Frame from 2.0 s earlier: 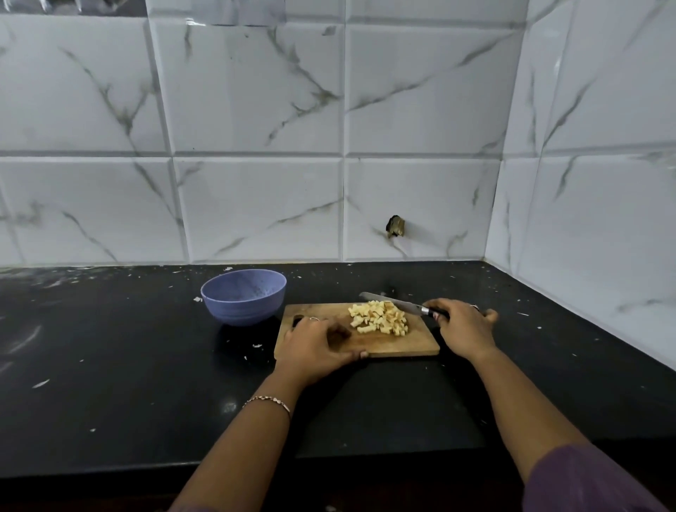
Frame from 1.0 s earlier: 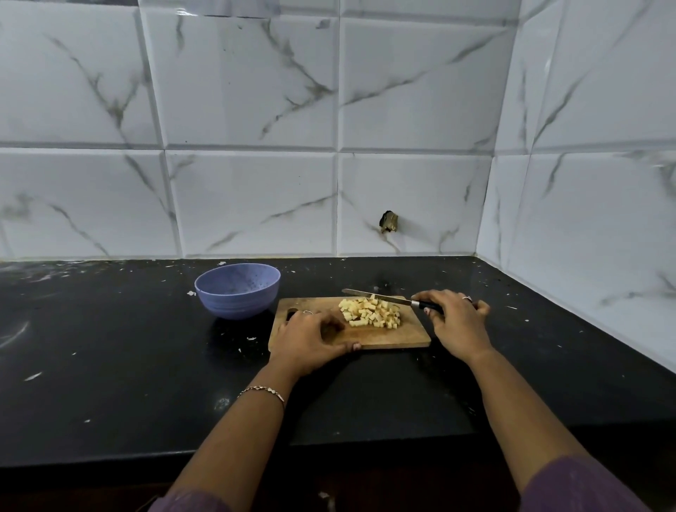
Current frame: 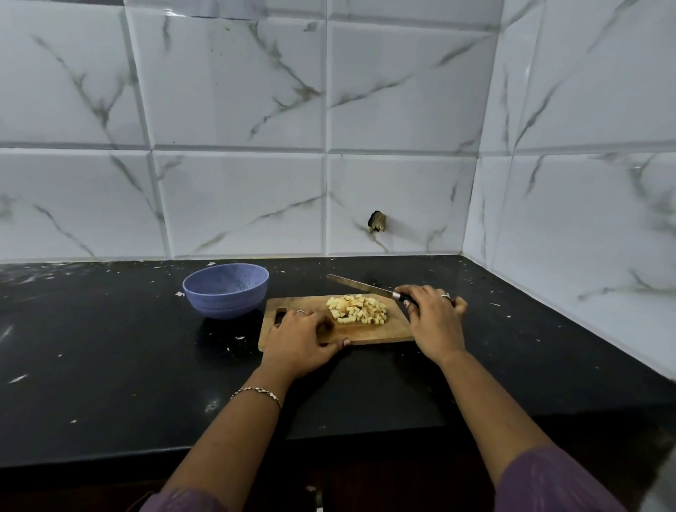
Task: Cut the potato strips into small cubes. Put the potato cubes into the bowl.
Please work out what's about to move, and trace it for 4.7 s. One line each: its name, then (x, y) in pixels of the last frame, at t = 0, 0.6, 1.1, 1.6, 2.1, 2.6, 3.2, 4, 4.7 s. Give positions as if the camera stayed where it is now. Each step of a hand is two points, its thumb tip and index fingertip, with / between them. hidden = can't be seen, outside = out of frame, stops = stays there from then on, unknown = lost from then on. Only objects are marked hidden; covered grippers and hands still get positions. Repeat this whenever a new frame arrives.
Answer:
kitchen knife with black handle: (387, 292) (421, 291) (437, 316) (428, 319) stops
bunch of potato cubes: (357, 309) (357, 309) (357, 309) (357, 309) (357, 309) (357, 309) (354, 305) (341, 311) (347, 298)
left hand: (348, 339)/(332, 321) (342, 339)/(326, 317) (358, 349)/(342, 314) (351, 340)/(337, 327) (350, 335)/(326, 319) (340, 307)/(321, 303) (338, 298)/(341, 285) (332, 286)/(334, 279) (330, 275)/(336, 275)
right hand: (411, 301)/(398, 287) (437, 305)/(438, 298) (445, 331)/(453, 323) (436, 321)/(449, 319) (431, 324)/(442, 315) (366, 286)/(365, 278) (362, 289)/(354, 294) (343, 314)/(341, 299) (349, 265)/(351, 279)

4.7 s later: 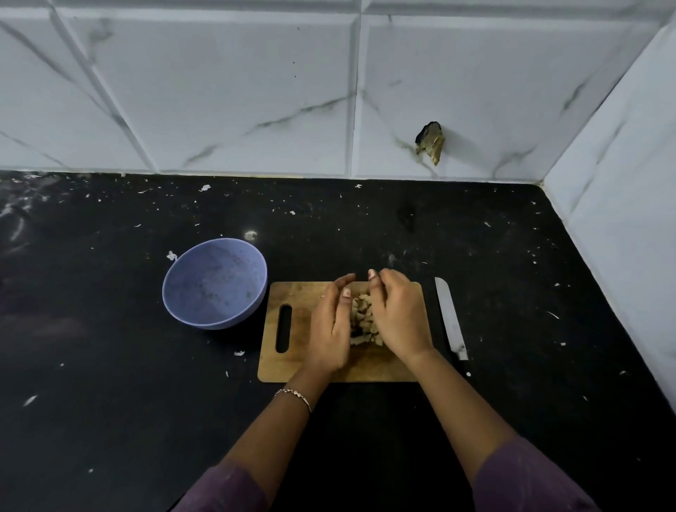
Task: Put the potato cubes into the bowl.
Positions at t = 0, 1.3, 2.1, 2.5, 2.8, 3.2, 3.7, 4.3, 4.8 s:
bunch of potato cubes: (363, 316) (236, 277) (249, 305) (249, 305) (249, 305) (249, 305) (249, 305) (361, 316) (355, 314)
left hand: (345, 290)/(354, 274) (216, 251)/(228, 246) (207, 260)/(222, 258) (196, 258)/(211, 255) (183, 257)/(206, 253) (212, 260)/(230, 248) (348, 295)/(349, 279) (336, 306)/(345, 276) (331, 310)/(342, 281)
right hand: (372, 272)/(372, 293) (216, 254)/(199, 264) (215, 255)/(212, 275) (226, 246)/(211, 270) (235, 224)/(197, 264) (290, 215)/(245, 242) (412, 292)/(397, 285) (353, 332)/(369, 286) (351, 324)/(357, 304)

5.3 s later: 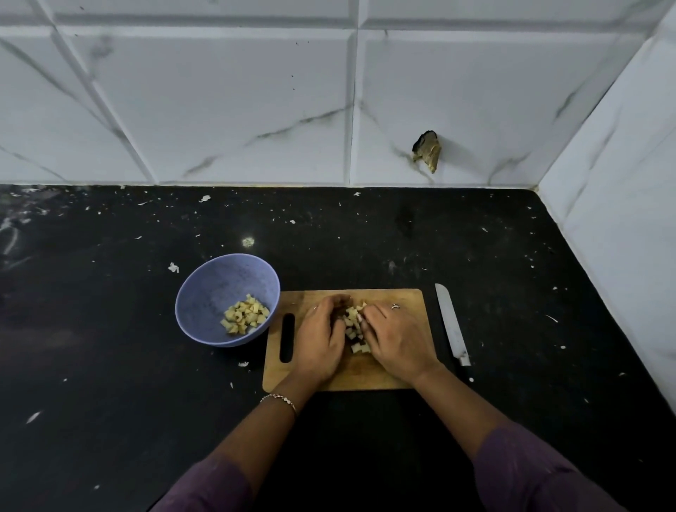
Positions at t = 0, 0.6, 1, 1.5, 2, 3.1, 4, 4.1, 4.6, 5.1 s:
bunch of potato cubes: (354, 324) (367, 321) (347, 306) (250, 289) (247, 313) (247, 313) (247, 313) (362, 325) (360, 330) (345, 330)
left hand: (339, 317)/(347, 298) (342, 301)/(353, 283) (338, 273)/(346, 254) (219, 248)/(236, 235) (160, 260)/(193, 256) (205, 262)/(228, 255) (337, 316)/(344, 291) (340, 317)/(348, 292) (323, 319)/(335, 299) (328, 309)/(329, 296)
right hand: (362, 317)/(363, 319) (380, 271)/(373, 293) (338, 269)/(313, 271) (221, 249)/(200, 264) (227, 270)/(218, 284) (289, 217)/(241, 242) (397, 319)/(400, 300) (382, 320)/(387, 299) (349, 347)/(352, 299) (343, 329)/(340, 317)

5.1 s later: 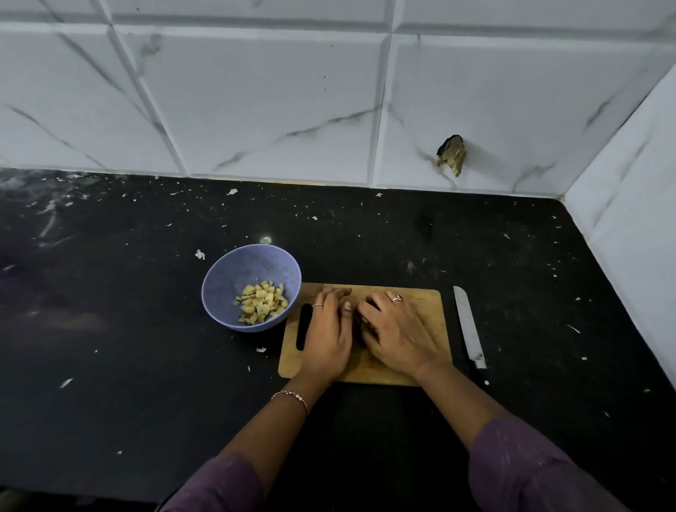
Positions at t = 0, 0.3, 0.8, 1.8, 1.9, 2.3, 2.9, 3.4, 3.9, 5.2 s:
bunch of potato cubes: (361, 325) (361, 325) (380, 288) (256, 272) (259, 279) (260, 302) (260, 302) (260, 302) (260, 302) (375, 330)
left hand: (346, 302)/(347, 290) (348, 302)/(350, 291) (354, 282)/(359, 261) (193, 232)/(227, 228) (188, 235)/(223, 233) (191, 248)/(213, 244) (194, 261)/(210, 252) (320, 277)/(327, 264) (359, 336)/(355, 309) (342, 320)/(348, 314)
right hand: (360, 323)/(357, 311) (359, 311)/(362, 319) (382, 249)/(371, 273) (241, 246)/(219, 259) (246, 246)/(229, 263) (244, 262)/(240, 254) (285, 216)/(239, 256) (401, 250)/(361, 265) (395, 336)/(410, 302) (361, 331)/(376, 314)

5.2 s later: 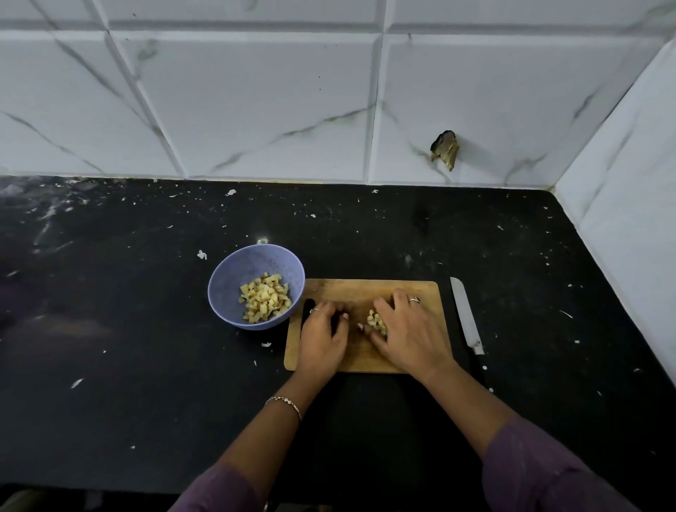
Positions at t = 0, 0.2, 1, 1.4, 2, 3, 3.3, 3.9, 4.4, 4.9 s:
bunch of potato cubes: (376, 322) (371, 320) (364, 318) (381, 302) (349, 272) (266, 298) stops
left hand: (344, 313)/(349, 307) (343, 312)/(351, 306) (344, 313)/(351, 307) (344, 311)/(353, 304) (354, 253)/(355, 237) (188, 251)/(227, 251) (197, 242)/(227, 245) (334, 272)/(335, 256) (354, 324)/(353, 287) (343, 329)/(352, 294)
right hand: (362, 323)/(376, 307) (365, 315)/(372, 313) (370, 312)/(362, 308) (374, 286)/(379, 300) (343, 251)/(320, 253) (272, 230)/(241, 262) (287, 213)/(239, 251) (369, 247)/(348, 253) (408, 339)/(401, 315) (386, 320)/(384, 305)

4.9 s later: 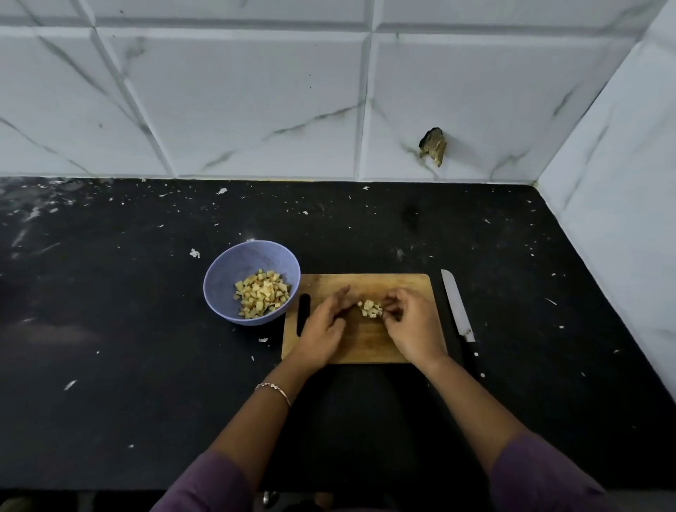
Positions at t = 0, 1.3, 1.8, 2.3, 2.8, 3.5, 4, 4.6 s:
bunch of potato cubes: (262, 293) (262, 293) (262, 293) (262, 293) (348, 308) (337, 310) (324, 312) (326, 312)
left hand: (338, 322)/(346, 288) (334, 302)/(334, 291) (336, 294)/(339, 286) (328, 292)/(341, 289) (340, 291)/(362, 285) (327, 288)/(352, 285) (311, 295)/(332, 287) (313, 293)/(335, 287)
right hand: (381, 312)/(379, 297) (380, 331)/(348, 297) (364, 312)/(354, 310) (375, 299)/(368, 293) (356, 289)/(343, 286) (364, 293)/(360, 288) (366, 309)/(367, 289) (362, 308)/(349, 303)

